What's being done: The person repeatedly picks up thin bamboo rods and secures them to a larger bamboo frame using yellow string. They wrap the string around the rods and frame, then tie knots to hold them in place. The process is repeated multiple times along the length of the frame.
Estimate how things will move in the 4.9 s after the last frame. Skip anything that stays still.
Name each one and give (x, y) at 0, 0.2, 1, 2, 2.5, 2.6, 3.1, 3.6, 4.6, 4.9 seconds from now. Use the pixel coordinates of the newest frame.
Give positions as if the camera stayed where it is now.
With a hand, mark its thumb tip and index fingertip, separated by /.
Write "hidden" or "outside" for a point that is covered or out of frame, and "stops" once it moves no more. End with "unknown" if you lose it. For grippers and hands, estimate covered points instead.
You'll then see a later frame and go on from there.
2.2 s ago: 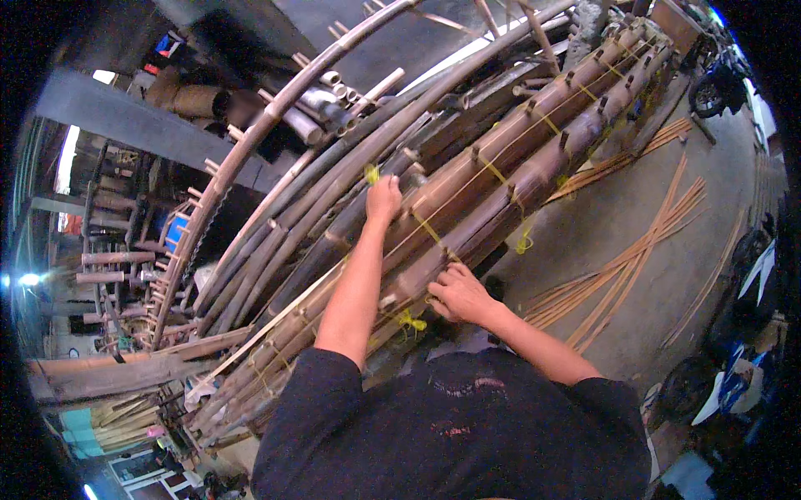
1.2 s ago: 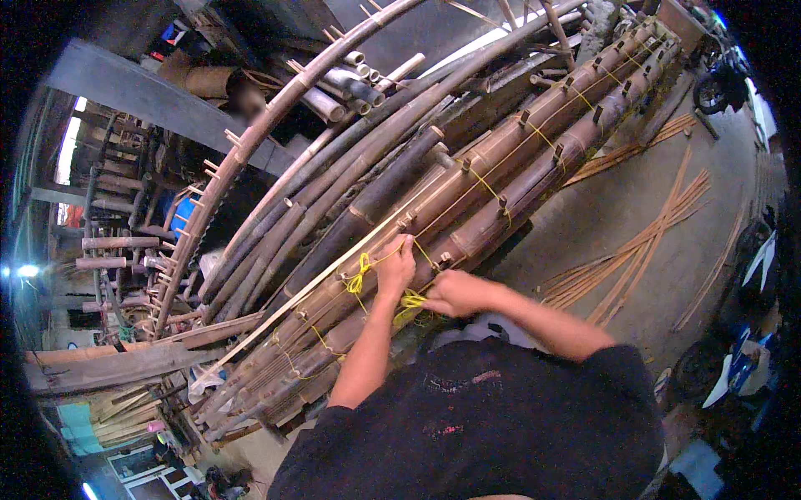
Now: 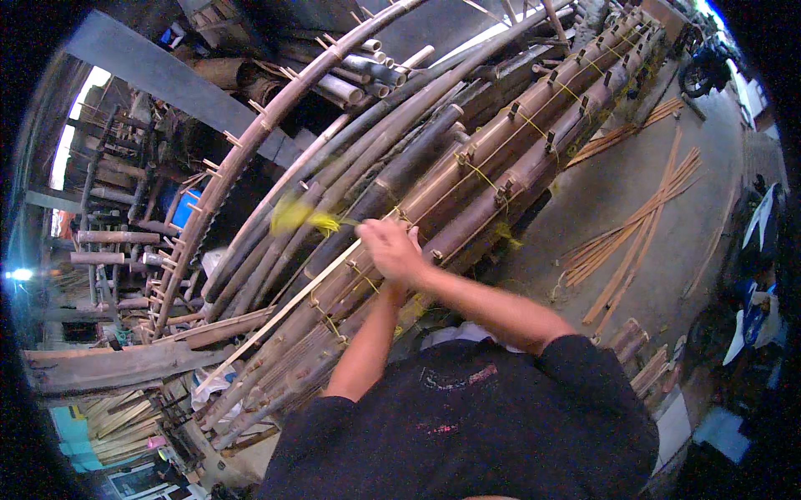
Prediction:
yellow string with bundled ends: (382, 231) (402, 222) (420, 236) (420, 236) (420, 236) (420, 236) (420, 236) (420, 236) hidden hidden
yellow string with bundled ends: (327, 319) (327, 319) (327, 319) (327, 319) (327, 319) (326, 323) (311, 320) (322, 324) (316, 299) (371, 295)
left hand: (421, 236)/(405, 223) (412, 230)/(410, 228) (372, 191)/(369, 190) (363, 268)/(366, 270) (321, 245)/(321, 250) (317, 288)/(314, 291) (340, 308)/(342, 309) (295, 269)/(305, 269) (330, 259)/(334, 256) (322, 249)/(322, 249)
right hand: (361, 232)/(369, 246) (386, 199)/(406, 194) (425, 316)/(423, 299) (382, 338)/(396, 334) (378, 360)/(373, 345) (358, 359)/(358, 355) (293, 285)/(312, 278) (348, 382)/(362, 375) (295, 312)/(297, 309) (413, 350)/(406, 355)

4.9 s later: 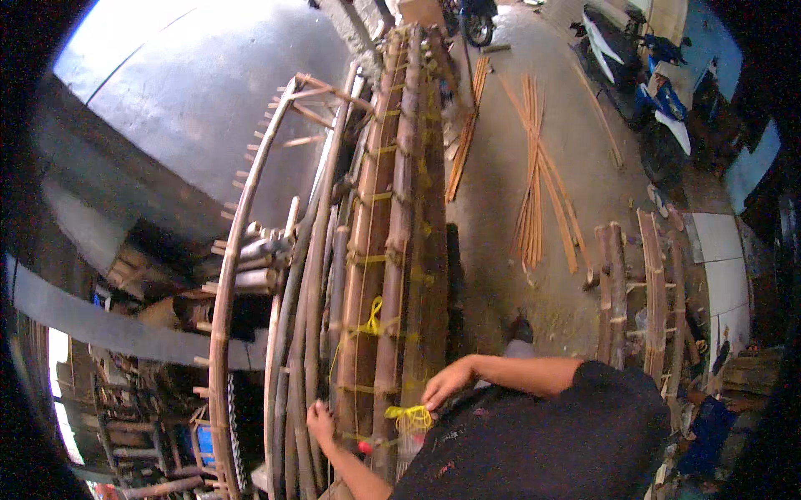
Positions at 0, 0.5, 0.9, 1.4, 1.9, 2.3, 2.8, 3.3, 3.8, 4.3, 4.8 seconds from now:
thin flat bamboo strip: hidden hidden hidden hidden hidden (531, 171) (500, 91) (437, 57) (385, 115) (392, 77) (393, 70)
yellow string with bundled ends: (369, 400) (359, 438) hidden hidden hidden hidden hidden hidden hidden hidden hidden
left hand: (319, 401)/(321, 401) (355, 351)/(340, 358) (286, 347)/(287, 348) (395, 134)/(395, 136) (496, 241)/(487, 254) (500, 238)/(497, 251) (502, 108)/(498, 112) (425, 150)/(424, 156) (362, 248)/(362, 267) (388, 97)/(376, 104) (386, 69)/(383, 72)
right hand: (427, 410)/(431, 419) (531, 272)/(530, 271) (497, 262)/(495, 261) (521, 203)/(525, 206) (526, 192)/(530, 193) (527, 188)/(532, 187) (490, 169)/(485, 173) (441, 54)/(430, 61) (384, 111)/(386, 121) (468, 97)/(470, 106) (452, 64)/(453, 70)

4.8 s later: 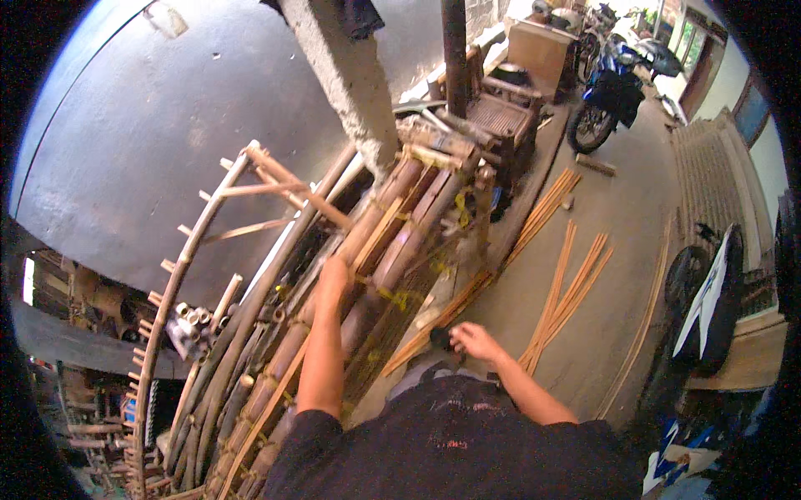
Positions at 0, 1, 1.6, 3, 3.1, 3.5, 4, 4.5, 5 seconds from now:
thin flat bamboo strip: (313, 340) (339, 353) stops
yellow string with bundled ends: (429, 160) (429, 160) (429, 160) (429, 160) (429, 160) (445, 169) (437, 172) (429, 168) (444, 168)
yellow string with bundled ends: (400, 215) (405, 213) (389, 212) (413, 202) (405, 216) (401, 209) stops
left hand: (346, 267)/(344, 263) (401, 231)/(398, 231) (400, 228)/(397, 226) (356, 169)/(362, 173) (359, 189)/(358, 190) (433, 183)/(428, 183) (436, 185)/(434, 189) (433, 184)/(431, 186) (406, 135)/(412, 145)
right hand: (454, 329)/(451, 332) (430, 247)/(424, 257) (359, 196)/(368, 197) (455, 258)/(467, 269) (446, 271)/(452, 276) (469, 227)/(465, 224) (402, 164)/(406, 155) (390, 168)/(397, 173) (468, 219)/(478, 225)

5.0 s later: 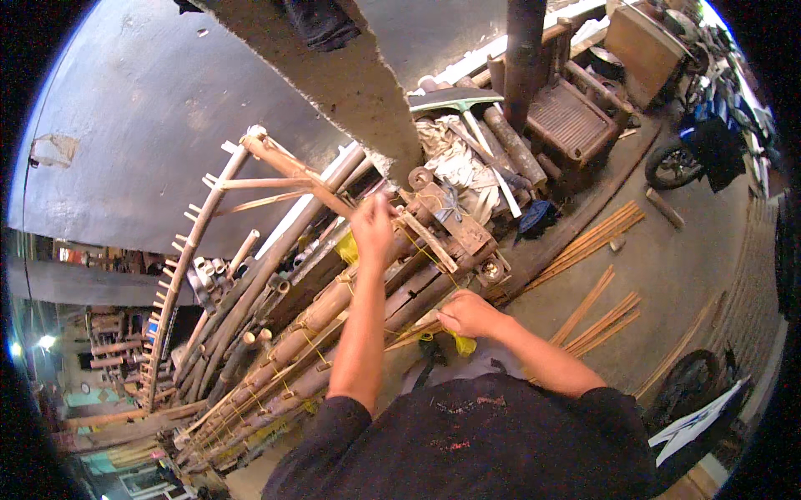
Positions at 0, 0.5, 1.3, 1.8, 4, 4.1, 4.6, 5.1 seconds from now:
yellow string with bundled ends: (313, 345) (313, 345) (327, 355) (290, 370) (281, 380) (289, 375) (332, 333) (332, 333)
yellow string with bundled ends: (283, 377) (283, 377) (283, 377) (283, 377) hidden hidden (275, 390) (267, 394)
left hand: (382, 195)/(392, 203) (294, 292)/(291, 285) (329, 345)/(323, 345) (330, 346)/(325, 344) (253, 339)/(262, 337) (263, 328)/(269, 326) (275, 396)/(269, 385) (263, 390)/(268, 387)
right hand: (440, 318)/(453, 321) (383, 372)/(387, 341) (392, 359)/(386, 363) (265, 391)/(260, 380) (305, 421)/(319, 421) (310, 421)/(318, 418) (269, 406)/(266, 407) (253, 424)/(267, 424)

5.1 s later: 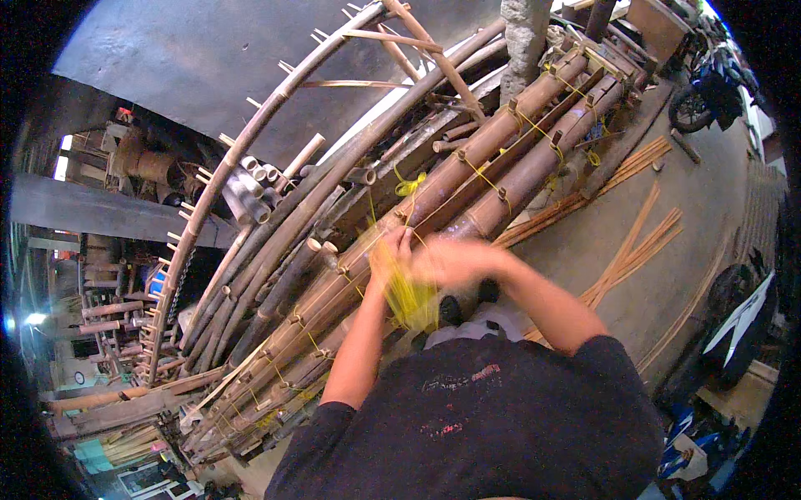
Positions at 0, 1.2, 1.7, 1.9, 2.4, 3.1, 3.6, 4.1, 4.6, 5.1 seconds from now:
yellow string with bundled ends: (407, 244) (496, 165) stops
yellow string with bundled ends: (354, 285) (349, 272) (359, 283) (362, 278) (429, 218) stops
yellow string with bundled ends: (309, 334) (309, 334) (302, 336) (299, 336) (293, 338) (305, 335) stops
left hand: (409, 231)/(408, 233) (358, 269)/(360, 268) (320, 221)/(326, 222) (334, 234)/(336, 233) (321, 318)/(314, 304) (286, 273)/(290, 271) (279, 352)/(280, 348) (293, 350)/(287, 341) (278, 350)/(282, 348) (261, 309)/(264, 305)
right hand: (410, 269)/(428, 274) (322, 248)/(334, 249) (369, 344)/(381, 341) (356, 367)/(350, 349) (265, 318)/(278, 311) (335, 378)/(344, 374) (286, 375)/(280, 372) (272, 373)/(269, 368) (272, 389)/(285, 390) (296, 402)/(298, 394)

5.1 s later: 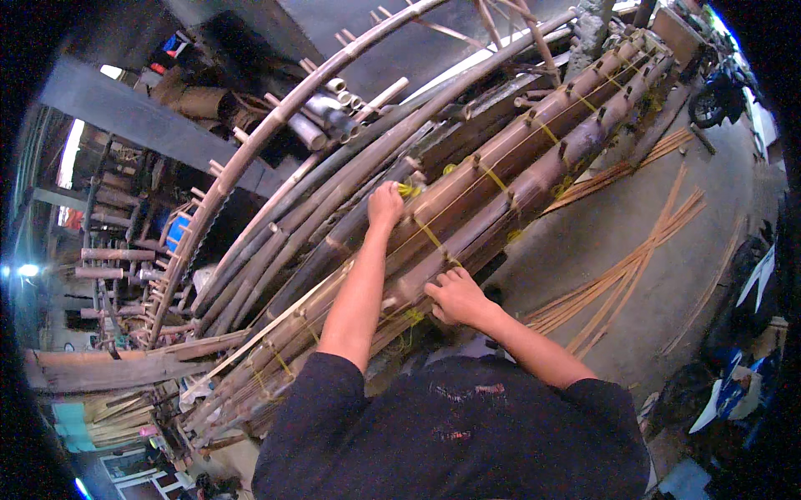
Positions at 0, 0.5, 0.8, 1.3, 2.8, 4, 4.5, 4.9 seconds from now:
yellow string with bundled ends: (352, 289) (336, 292) (344, 278) (363, 289) stops
yellow string with bundled ends: (279, 357) (279, 357) (279, 357) (279, 357) hidden (281, 361) (276, 361) (245, 348)
left hand: (393, 185)/(390, 187) (373, 280)/(363, 269) (365, 275)/(368, 270) (338, 225)/(341, 227) (292, 269)/(296, 271) (268, 341)/(275, 339) (275, 311)/(279, 309) (230, 358)/(235, 354)
right hand: (434, 308)/(437, 295) (327, 293)/(329, 299) (323, 253)/(341, 260) (381, 346)/(397, 345) (336, 378)/(346, 376) (294, 396)/(304, 394) (279, 393)/(289, 390) (254, 323)/(262, 317)

